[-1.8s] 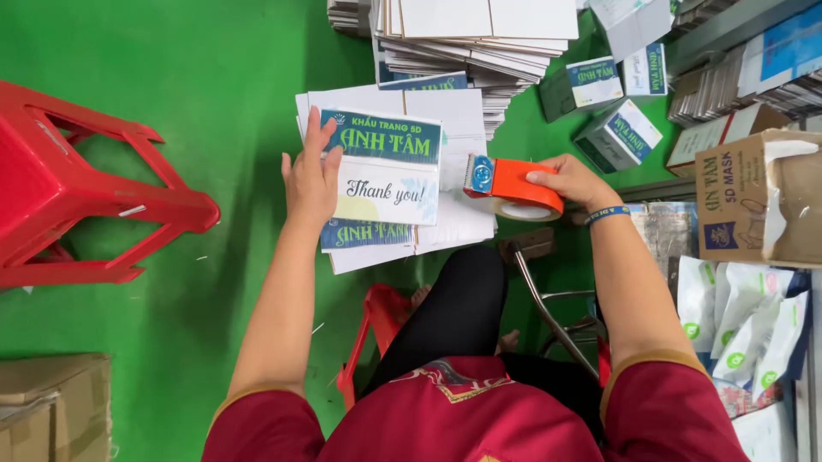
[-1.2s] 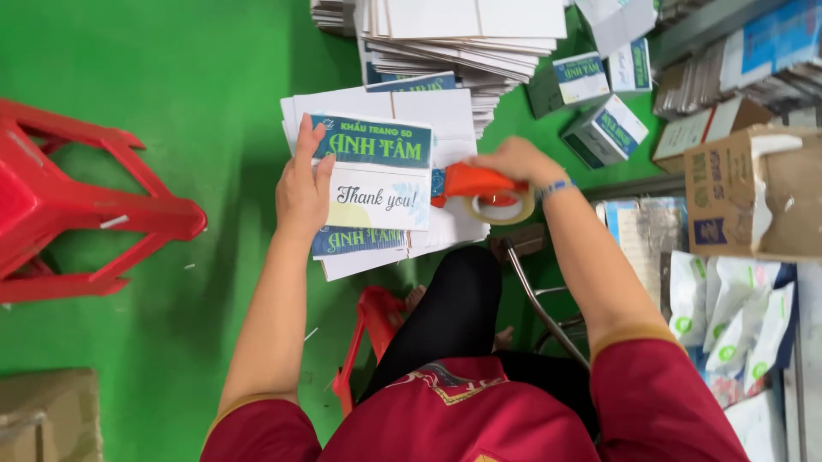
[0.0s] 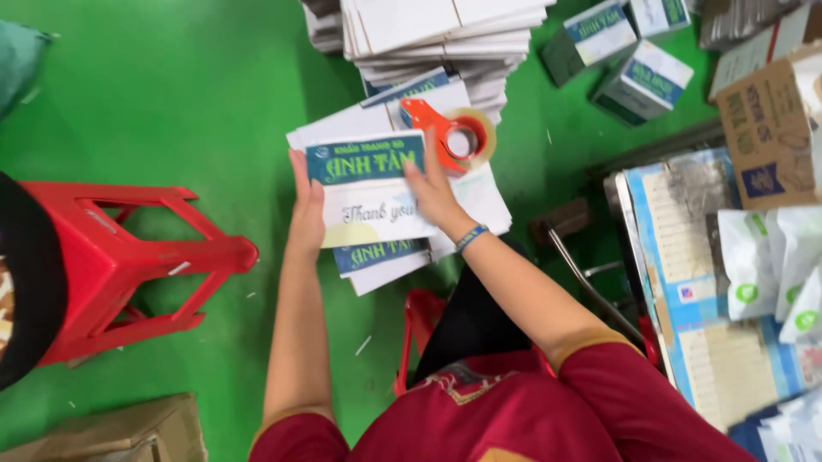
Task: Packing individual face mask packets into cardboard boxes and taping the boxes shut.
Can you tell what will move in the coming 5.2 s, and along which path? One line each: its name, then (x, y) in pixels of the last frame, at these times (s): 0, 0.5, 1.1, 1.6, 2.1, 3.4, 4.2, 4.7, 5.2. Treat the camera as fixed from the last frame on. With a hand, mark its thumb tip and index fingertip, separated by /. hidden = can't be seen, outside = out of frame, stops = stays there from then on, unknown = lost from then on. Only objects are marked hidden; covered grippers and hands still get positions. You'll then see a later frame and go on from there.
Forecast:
white printed Thank you box: (369, 189) (362, 235) outside outside outside hidden hidden hidden hidden
white cardboard box with brown interior: (443, 19) (443, 19) (443, 19) outside (482, 216) (414, 212) (409, 229) (395, 235) (398, 233)
left hand: (315, 179)/(296, 151) (328, 241)/(345, 234) outside (440, 62)/(436, 33) (334, 174)/(356, 155) (459, 222)/(418, 140) (408, 214)/(402, 131) (282, 260)/(224, 210) (348, 218)/(316, 191)
right hand: (409, 164)/(429, 128) (437, 206)/(412, 197) outside outside (741, 177)/(714, 160) (461, 134)/(464, 118) (448, 137)/(440, 135) (376, 217)/(408, 154) (389, 256)/(365, 195)

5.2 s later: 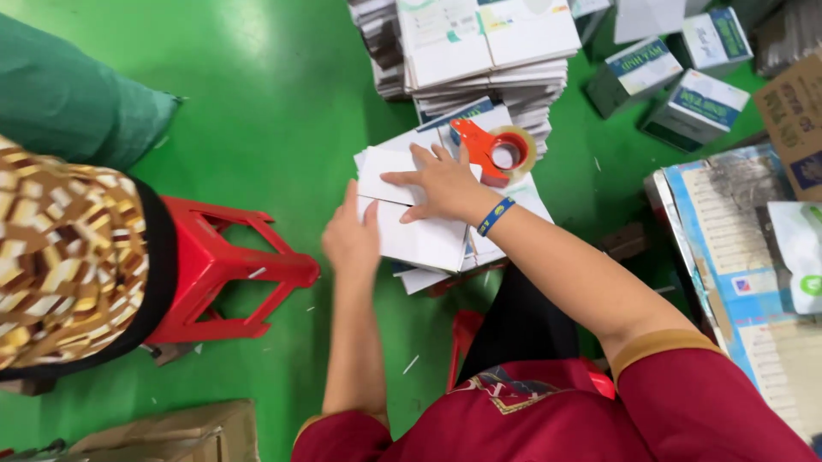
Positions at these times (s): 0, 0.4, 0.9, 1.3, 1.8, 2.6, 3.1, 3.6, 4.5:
orange tape dispenser: (495, 151) (495, 151) (484, 147) (539, 143) (460, 217) (459, 214) (447, 210) (450, 204) (544, 223)
white cardboard box with brown interior: (414, 209) (411, 187) (419, 198) (424, 199) (419, 234) (409, 217) (419, 211) (414, 220) (414, 209)
left hand: (373, 200)/(347, 180) (365, 199)/(359, 176) (365, 199)/(364, 182) (374, 200)/(372, 183) (371, 191)/(385, 192) (344, 194)/(350, 206) (361, 192)/(365, 201) (377, 188)/(357, 158) (369, 196)/(351, 167)
right hand: (405, 228)/(385, 178) (401, 193)/(398, 146) (488, 180)/(499, 168) (564, 122)/(558, 143) (474, 202)/(481, 209) (461, 199)/(495, 205) (436, 184)/(487, 193) (430, 187)/(485, 189) (529, 183)/(537, 206)

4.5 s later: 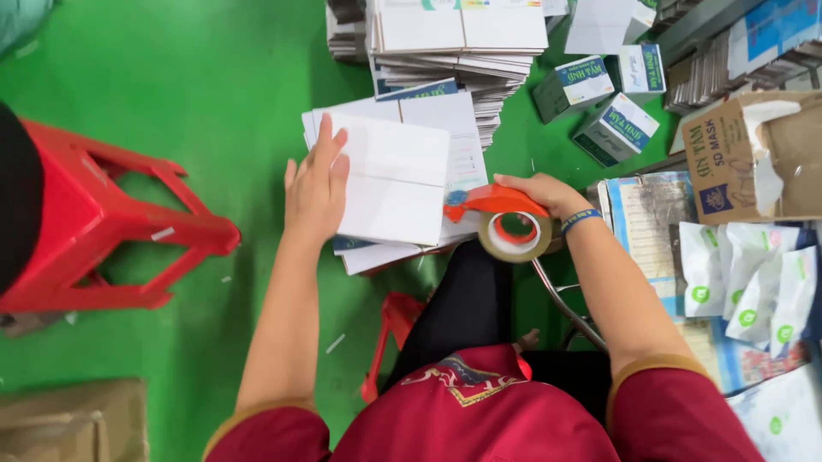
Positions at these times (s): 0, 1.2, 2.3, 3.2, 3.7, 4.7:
orange tape dispenser: (506, 216) (428, 89) stops
white cardboard box with brown interior: (389, 180) (379, 147) (373, 182) (365, 169) stops
bunch of filled mask packets: (748, 282) (748, 282) (748, 282) (728, 325) (725, 347) (696, 343)
left hand: (342, 156)/(324, 116) (307, 188)/(307, 173) (490, 286)/(495, 252) (690, 306)/(666, 248) (634, 323)/(727, 262) (625, 332)/(645, 290)
right hand: (500, 173)/(501, 198) (458, 126)/(450, 108) outside (729, 336)/(717, 318) (688, 356)/(762, 337) (669, 374)/(702, 343)

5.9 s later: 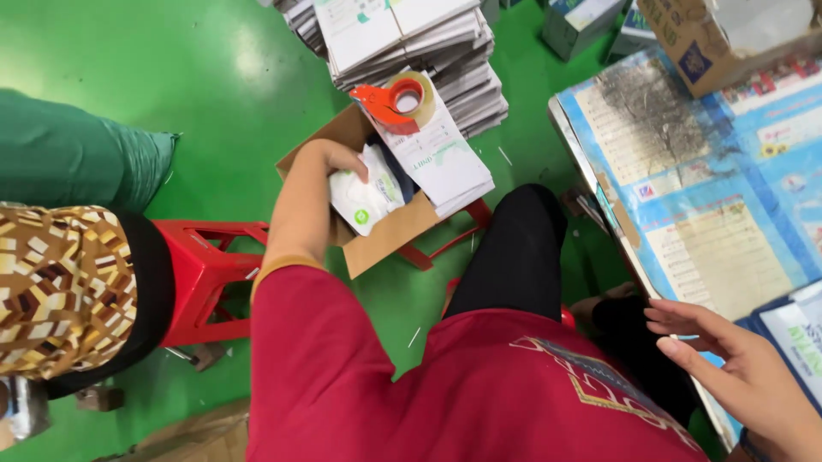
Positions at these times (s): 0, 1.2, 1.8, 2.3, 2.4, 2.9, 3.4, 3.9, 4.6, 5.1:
stack of white face masks: outside outside outside outside outside outside (707, 261) (792, 313) (685, 422) outside
left hand: (366, 182)/(369, 176) (378, 207)/(332, 164) (670, 207)/(691, 186) outside outside outside (658, 258)/(702, 212) (731, 293)/(758, 271) (681, 415)/(688, 393) (792, 353)/outside
right hand: (661, 343)/(655, 305) (642, 355)/(633, 316) outside outside outside outside (670, 264)/(699, 230) (713, 319)/(731, 295) (803, 407)/(820, 405) outside

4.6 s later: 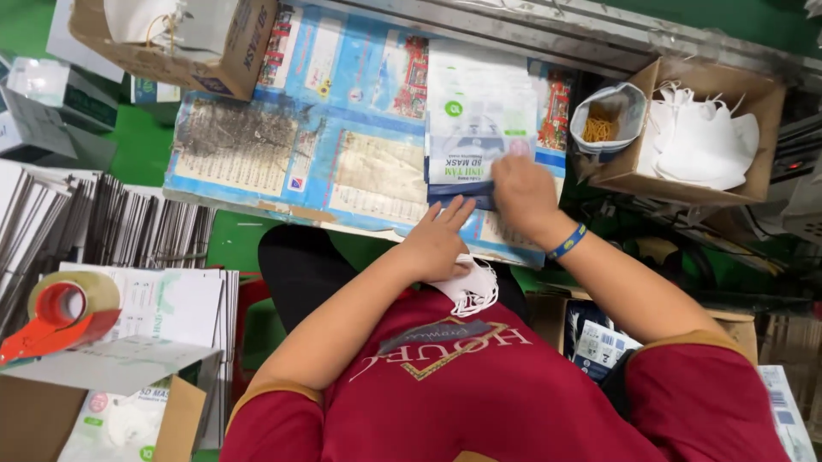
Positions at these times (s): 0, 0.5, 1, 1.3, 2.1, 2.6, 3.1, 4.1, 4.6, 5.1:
stack of white face masks: (465, 282) (440, 212) (411, 205) (404, 189) hidden hidden hidden hidden hidden hidden
white and blue mask pouch: (479, 126) (475, 147) (436, 181) (430, 186) (445, 239) (436, 189) (315, 96) stops
stack of white face masks: outside outside outside outside outside outside outside (382, 207) (382, 188) (387, 297)
left hand: (466, 276)/(459, 256) (420, 199)/(435, 179) (403, 216)/(407, 199) (402, 218)/(408, 198) (425, 242)/(418, 234) (411, 178)/(397, 173) outside (357, 209)/(347, 159) (369, 208)/(361, 172) (350, 270)/(367, 235)
right hand: (494, 196)/(496, 186) (471, 176)/(459, 172) (406, 233)/(398, 190) (399, 230)/(394, 195) (451, 229)/(448, 228) (463, 161)/(464, 154) outside (378, 195)/(381, 136) (373, 215)/(388, 175) (470, 200)/(465, 188)

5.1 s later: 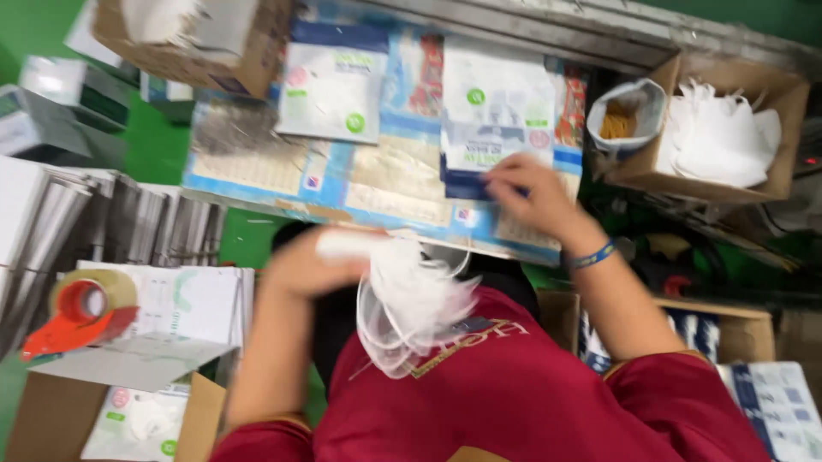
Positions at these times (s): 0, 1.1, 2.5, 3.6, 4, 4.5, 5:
stack of white face masks: (405, 295) (483, 259) (415, 204) hidden hidden hidden hidden
white and blue mask pouch: (497, 115) (489, 146) (456, 186) (442, 280) (434, 263) (326, 46) (326, 46)
left hand: (377, 265)/(393, 231) (472, 254)/(468, 224) (440, 209)/(444, 181) (421, 277)/(414, 269) (390, 261)/(388, 253) outside outside
right hand: (492, 199)/(487, 186) (481, 184)/(482, 172) (435, 232)/(423, 191) (445, 257)/(441, 253) (465, 220)/(466, 217) outside outside

